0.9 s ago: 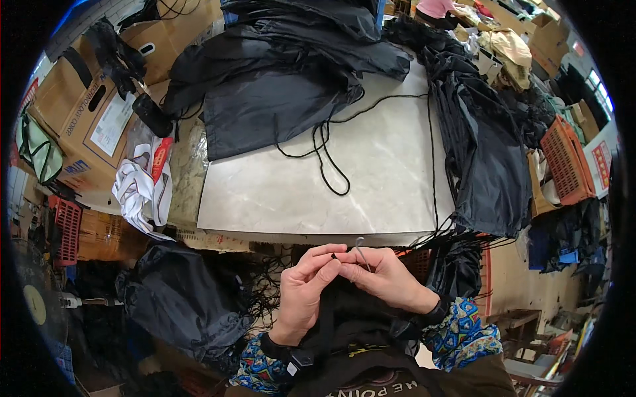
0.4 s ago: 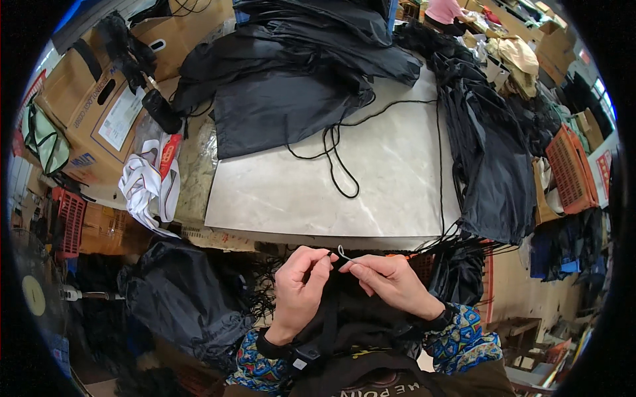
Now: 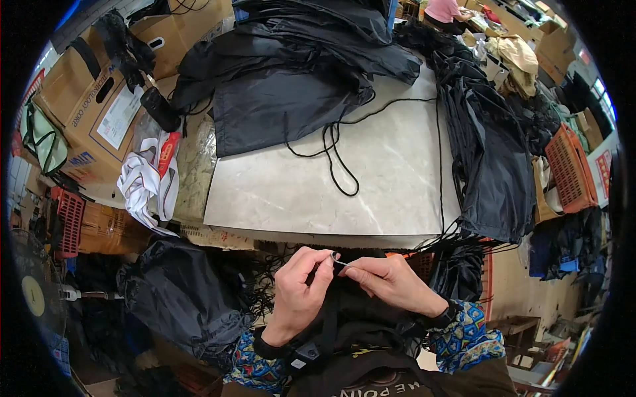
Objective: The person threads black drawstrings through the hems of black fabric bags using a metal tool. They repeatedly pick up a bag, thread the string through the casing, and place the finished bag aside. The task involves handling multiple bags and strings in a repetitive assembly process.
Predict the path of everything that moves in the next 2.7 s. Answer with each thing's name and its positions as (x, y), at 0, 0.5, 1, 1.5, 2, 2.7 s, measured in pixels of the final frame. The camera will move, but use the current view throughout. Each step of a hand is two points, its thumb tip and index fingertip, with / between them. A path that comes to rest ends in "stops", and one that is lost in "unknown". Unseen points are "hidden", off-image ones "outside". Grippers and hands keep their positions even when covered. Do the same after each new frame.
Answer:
metal threading tool: (341, 262) (353, 299) (474, 228) (355, 197) (349, 171) (370, 224)
black drawstring: (334, 270) (338, 271) (456, 240) (371, 227) (381, 224) (377, 229)
black fabric bag: (286, 109) (286, 109) (286, 109) (370, 169) (348, 158) (353, 159)
left hand: (328, 259)/(331, 252) (320, 237)/(328, 235) (271, 155)/(265, 141) (336, 252)/(329, 241) (347, 247)/(339, 243) (351, 233)/(356, 239)
right hand: (352, 274)/(345, 272) (369, 308)/(367, 301) (479, 240)/(465, 256) (358, 208)/(352, 201) (353, 180)/(350, 181) (372, 241)/(376, 239)

